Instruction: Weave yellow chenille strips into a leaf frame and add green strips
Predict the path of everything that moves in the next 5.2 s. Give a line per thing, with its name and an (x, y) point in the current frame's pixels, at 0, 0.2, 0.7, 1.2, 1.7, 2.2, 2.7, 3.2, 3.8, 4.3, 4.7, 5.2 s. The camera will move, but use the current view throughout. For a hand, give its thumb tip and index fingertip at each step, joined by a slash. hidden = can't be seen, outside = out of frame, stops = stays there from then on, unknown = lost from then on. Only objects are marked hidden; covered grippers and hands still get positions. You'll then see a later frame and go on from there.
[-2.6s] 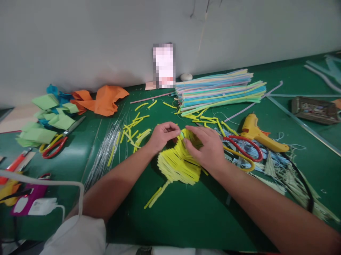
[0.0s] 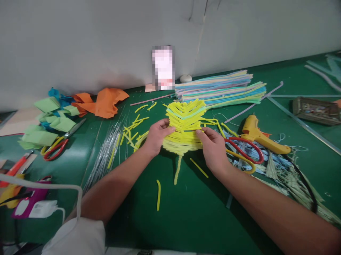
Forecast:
left hand: (177, 129)/(174, 123) (178, 129)/(174, 123) (181, 134)/(179, 126) (182, 135)/(180, 127) (178, 132)/(175, 131) (175, 128)/(173, 129) (176, 134)/(173, 131) (186, 138)/(187, 131) (189, 136)/(187, 130) (187, 134)/(185, 129) stops
right hand: (196, 130)/(195, 132) (198, 129)/(197, 132) (200, 127)/(202, 129) (202, 128)/(203, 128) (205, 127)/(205, 127) (205, 127)/(205, 127) (200, 129)/(202, 129) (195, 132)/(199, 131) (193, 131)/(195, 130) (187, 136)/(188, 134) (189, 134)/(190, 133) (194, 130)/(191, 130)

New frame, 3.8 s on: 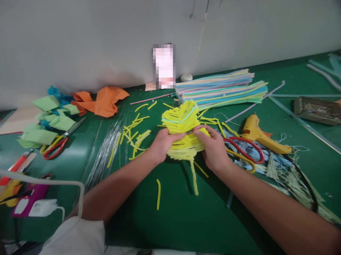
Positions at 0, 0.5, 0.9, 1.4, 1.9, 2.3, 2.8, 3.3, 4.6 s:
yellow chenille leaf: (184, 131) (183, 130) (183, 130) (183, 129) (175, 123) (176, 124) stops
left hand: (190, 135)/(188, 129) (188, 134)/(186, 128) (186, 134)/(186, 128) (186, 133)/(184, 128) (174, 121)/(174, 123) (180, 126)/(176, 123) (181, 127)/(179, 124) (180, 127)/(177, 124) (182, 129)/(180, 125)
right hand: (194, 130)/(195, 130) (188, 136)/(189, 134) (190, 133)/(190, 132) (195, 129)/(192, 130) (204, 125)/(202, 128) (198, 127)/(201, 130) (198, 128)/(200, 132) (200, 130)/(202, 131) (202, 128)/(203, 133)

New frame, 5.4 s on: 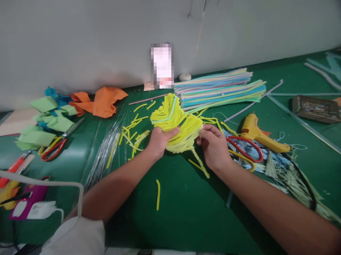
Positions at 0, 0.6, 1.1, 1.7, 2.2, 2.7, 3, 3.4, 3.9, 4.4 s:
yellow chenille leaf: (177, 125) (177, 125) (176, 125) (176, 125) (180, 128) (183, 132) (183, 134) (178, 139) (175, 142) (174, 143)
left hand: (181, 129)/(179, 125) (181, 130)/(179, 126) (181, 129)/(178, 125) (180, 128)/(178, 125) (184, 134)/(181, 127) (188, 136)/(186, 130) (186, 134)/(185, 132) (157, 108)/(155, 106) (182, 107)/(184, 109) (180, 112)/(181, 112)
right hand: (198, 131)/(201, 130) (198, 128)/(201, 134) (198, 126)/(199, 134) (198, 130)/(200, 130) (200, 127)/(199, 126) (198, 127)/(200, 131) (198, 127)/(199, 131) (190, 133)/(190, 134) (188, 136)/(185, 135) (187, 137)/(184, 137)

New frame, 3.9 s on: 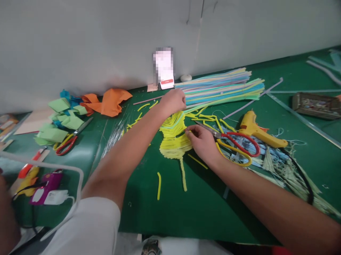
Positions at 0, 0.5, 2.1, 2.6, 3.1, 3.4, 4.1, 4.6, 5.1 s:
yellow chenille leaf: (175, 137) (174, 139) (178, 133) (180, 134) (181, 132) (182, 132) (186, 126) stops
light green chenille strip: hidden (207, 102) (149, 87) (141, 110) (160, 108) (143, 122) (131, 130) (133, 132) (138, 138)
left hand: (182, 106)/(184, 107) (180, 110)/(182, 110) (105, 86)/(111, 87) (91, 90)/(97, 95) (163, 113)/(164, 112) (171, 121)/(180, 121) (168, 126)/(169, 131) (174, 130)/(174, 133) (174, 128)/(176, 130)
right hand: (187, 132)/(185, 132) (186, 133)/(184, 133) (192, 127)/(190, 128) (193, 126)/(192, 127) (196, 125)/(194, 126) (196, 125)/(194, 126) (200, 123)/(199, 123) stops

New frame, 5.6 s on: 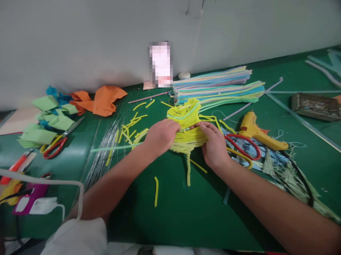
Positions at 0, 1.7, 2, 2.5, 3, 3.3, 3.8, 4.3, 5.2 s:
yellow chenille leaf: (186, 128) hidden (178, 129) (178, 130) (179, 140) (180, 126) (179, 125) (182, 143) (180, 139)
light green chenille strip: (136, 145) (156, 137) (178, 130) (174, 132) (185, 128) (193, 134) (198, 137) (199, 136) hidden
left hand: (174, 130)/(177, 133) (197, 139)/(197, 135) (147, 134)/(147, 127) (148, 131)/(146, 133) (185, 136)/(176, 144) (191, 139)/(181, 148) (192, 141)/(190, 148) (189, 135)/(189, 133) (190, 139)/(192, 140)

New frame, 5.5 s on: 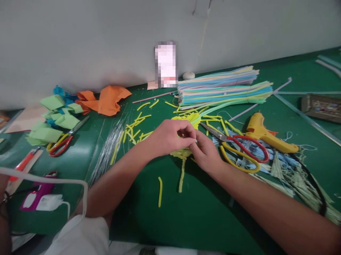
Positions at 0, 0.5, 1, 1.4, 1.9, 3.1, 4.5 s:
yellow chenille leaf: (185, 149) (185, 137) (186, 122) (186, 122) (184, 122) (184, 145) (185, 157)
light green chenille strip: hidden (197, 147) (197, 149) hidden hidden (194, 125) hidden
left hand: (193, 140)/(194, 140) (198, 138)/(199, 139) (200, 147)/(205, 149) (197, 149)/(201, 153) (195, 147)/(197, 151) (187, 121)/(191, 123) (194, 134)/(202, 138)
right hand: (186, 140)/(183, 139) (186, 140)/(182, 137) (182, 147)/(180, 135) (179, 150)/(182, 129) (179, 151)/(184, 125) (182, 144)/(176, 134) (184, 139)/(178, 138)

